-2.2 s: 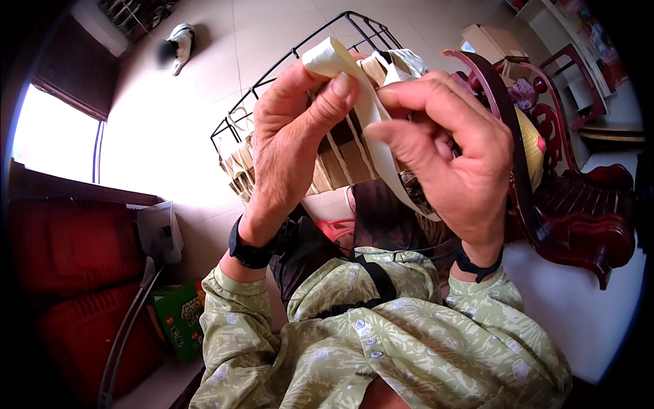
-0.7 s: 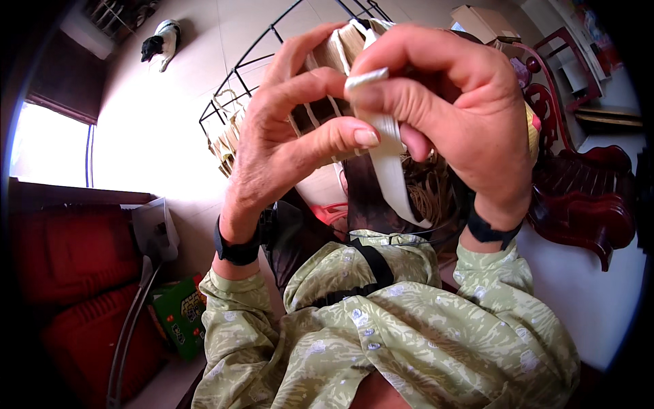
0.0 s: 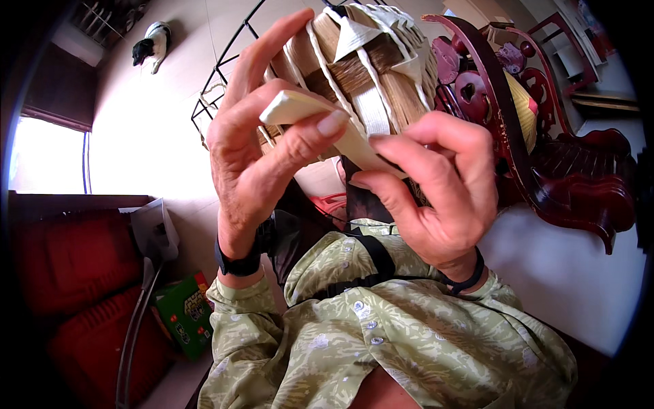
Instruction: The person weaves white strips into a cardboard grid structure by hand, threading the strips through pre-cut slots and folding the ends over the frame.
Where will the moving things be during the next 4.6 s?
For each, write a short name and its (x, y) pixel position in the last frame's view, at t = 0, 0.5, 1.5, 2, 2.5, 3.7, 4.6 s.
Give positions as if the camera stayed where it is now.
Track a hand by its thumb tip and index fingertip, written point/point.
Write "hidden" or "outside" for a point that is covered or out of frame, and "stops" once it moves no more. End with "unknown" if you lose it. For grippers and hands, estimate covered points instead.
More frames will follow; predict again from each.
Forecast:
woven tan basket on black wire frame: (342, 87) (333, 113) (330, 126) (334, 86) (330, 104) (317, 138) (321, 111)
long white strip: (349, 138) (355, 104) (356, 131) (356, 128) (358, 147) (344, 142) (363, 131)
left hand: (336, 126)/(337, 104) (341, 76)/(335, 73) (299, 81)/(308, 70) (308, 91)/(315, 83) (307, 153)/(300, 127) (327, 114)/(329, 93) (338, 64)/(338, 48)
right hand: (366, 166)/(386, 139) (387, 113)/(393, 93) (348, 179)/(351, 174) (382, 142)/(389, 108) (372, 160)/(380, 136) (361, 102)/(355, 65) (372, 131)/(375, 113)

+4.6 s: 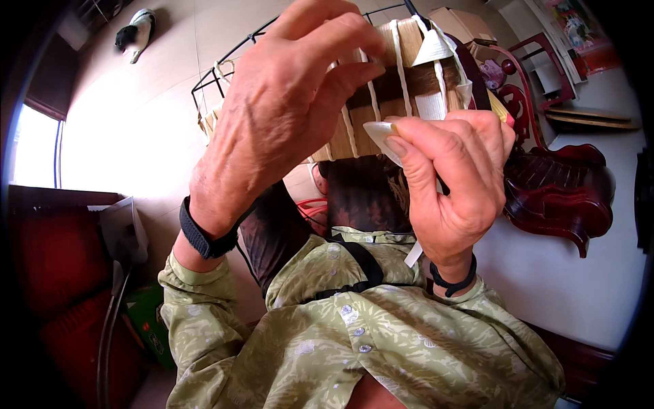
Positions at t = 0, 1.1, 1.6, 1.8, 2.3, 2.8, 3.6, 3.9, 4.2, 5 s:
woven tan basket on black wire frame: (347, 112) (331, 97) (335, 101) (331, 108) (334, 110) (337, 110) (332, 93) (328, 89) (334, 87) (338, 86)
long white strip: (386, 138) (377, 97) (388, 98) (387, 112) (381, 108) (386, 111) (371, 93) (369, 89) (371, 84) (387, 144)
left hand: (371, 68)/(375, 53) (371, 89)/(352, 73) (370, 89)/(355, 75) (369, 93)/(351, 80) (378, 96)/(359, 81) (373, 98)/(355, 82) (335, 53)/(331, 44) (334, 52)/(332, 43) (342, 49)/(337, 41) (315, 11)/(321, 4)
right hand: (393, 138)/(403, 122) (393, 104)/(398, 104) (384, 95)/(395, 83) (387, 129)/(405, 97) (397, 148)/(399, 122) (407, 144)/(413, 127) (394, 106)/(389, 103) (387, 96)/(382, 92) (380, 93)/(382, 84) (396, 139)/(438, 75)

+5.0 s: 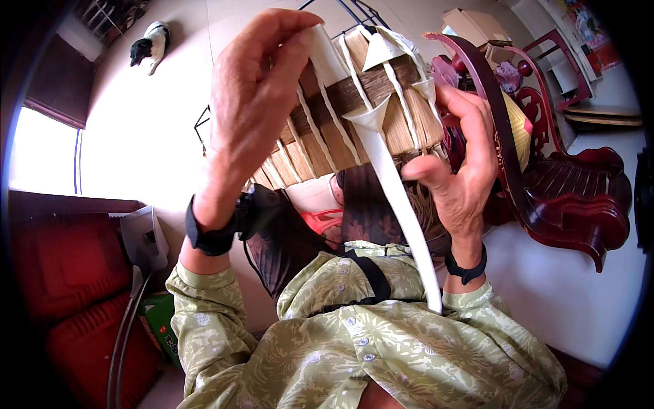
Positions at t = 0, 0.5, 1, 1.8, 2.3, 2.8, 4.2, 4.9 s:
woven tan basket on black wire frame: (332, 112) (308, 87) (250, 63) (306, 173) (310, 191) (328, 240) (307, 231) (306, 228)
long white strip: (386, 169) (376, 150) (343, 71) (299, 72) (255, 155) (271, 247) (288, 288) (292, 287)
left hand: (303, 35)/(312, 25) (316, 28)/(309, 22) outside (240, 201)/(242, 178) (198, 282)/(179, 251) (267, 243)/(267, 240) (243, 229)/(241, 239) (241, 226)/(241, 235)
right hand: (392, 166)/(439, 92) (394, 94)/(417, 56) (422, 137)/(438, 127) (340, 136)/(341, 133) (324, 146)/(325, 140) (319, 183)/(328, 174) (295, 295)/(301, 288) (292, 294)/(291, 282)

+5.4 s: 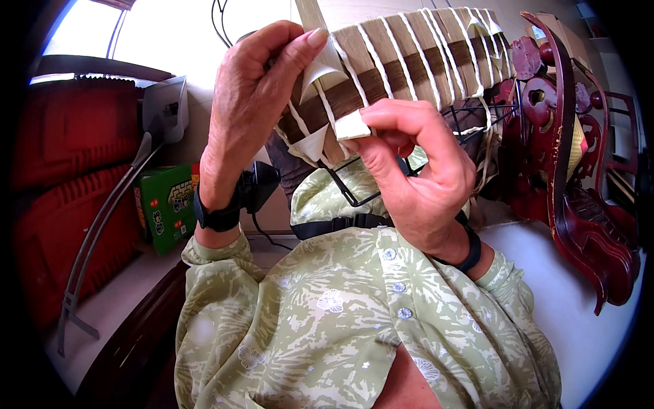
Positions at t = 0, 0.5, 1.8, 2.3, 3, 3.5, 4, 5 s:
woven tan basket on black wire frame: (399, 74) (401, 69) (387, 83) (388, 117) (393, 109) (376, 112) (366, 119) (404, 106)
long white strip: (352, 127) (344, 128) (453, 74) (362, 189) (393, 169) (387, 189) (385, 191) (402, 162)
left hand: (322, 35)/(313, 56) (319, 31)/(313, 56) (319, 45)/(312, 51) (318, 202)/(335, 74) (330, 180)/(342, 88) (298, 108)/(320, 83) (310, 102)/(329, 83) (341, 171)/(354, 106)
right hand: (359, 135)/(375, 118) (354, 142)/(365, 129) (591, 154)/(590, 143) (362, 212)/(399, 197) (414, 178)/(430, 179) (379, 155)/(375, 129) (367, 134)/(339, 118) (409, 172)/(426, 173)

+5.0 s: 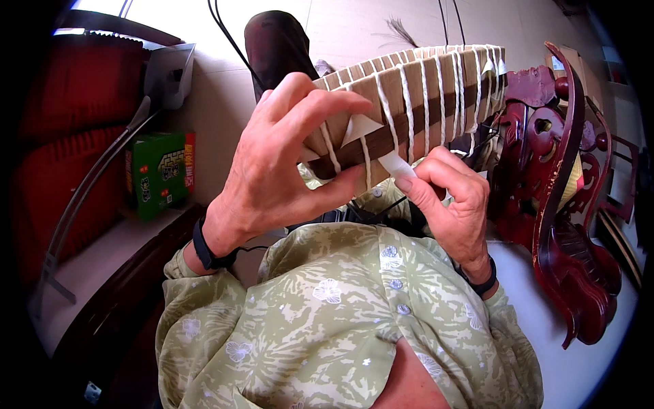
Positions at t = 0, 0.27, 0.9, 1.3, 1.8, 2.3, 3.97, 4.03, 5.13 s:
woven tan basket on black wire frame: (409, 115) (404, 118) (393, 167) (429, 162) (436, 158) (402, 124) (432, 131) stops
long white strip: (396, 169) (391, 179) (303, 240) (326, 226) (348, 218) (345, 227) (387, 120) (380, 122) (328, 184)
left hand: (334, 167)/(358, 106) (319, 181)/(339, 120) (230, 166)/(245, 114) (282, 116)/(296, 102) (323, 103)/(354, 81) (307, 100)/(318, 71) (364, 200)/(362, 113) (372, 191)/(358, 105) (284, 191)/(360, 160)
right hand: (402, 180)/(418, 184) (400, 192)/(415, 190) (340, 271)/(370, 270) (358, 250)/(372, 250) (389, 245)/(386, 235) (370, 286)/(392, 272) (381, 180)/(381, 179) (374, 186)/(376, 182) (355, 202)/(350, 197)

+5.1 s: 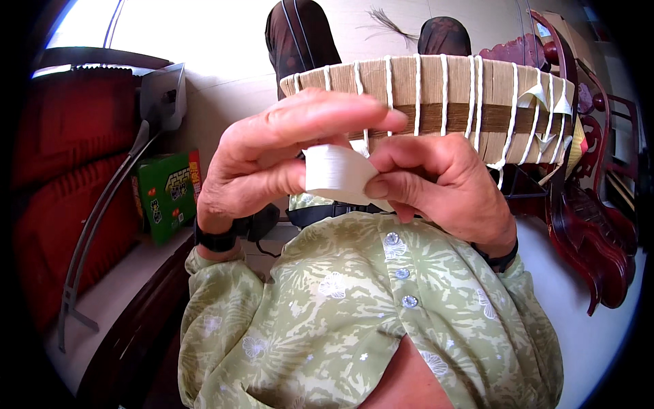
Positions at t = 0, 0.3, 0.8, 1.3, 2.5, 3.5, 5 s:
woven tan basket on black wire frame: (424, 112) (424, 112) (424, 112) (424, 112) (420, 123) (410, 126) (427, 115)
long white strip: (339, 174) (352, 136) (408, 119) (379, 128) (376, 149) (365, 139) (378, 120)
left hand: (299, 182)/(367, 146) (364, 164)/(355, 117) (396, 134)/(386, 116) (359, 112)/(363, 82) (351, 113)/(363, 104) (353, 107)/(344, 111) (358, 121)/(357, 103)
right hand: (367, 189)/(361, 186) (401, 142)/(395, 130) (393, 148)/(398, 126) (382, 143)/(394, 156) (382, 160)/(388, 165) (374, 155)/(380, 153) (386, 131)/(390, 122)

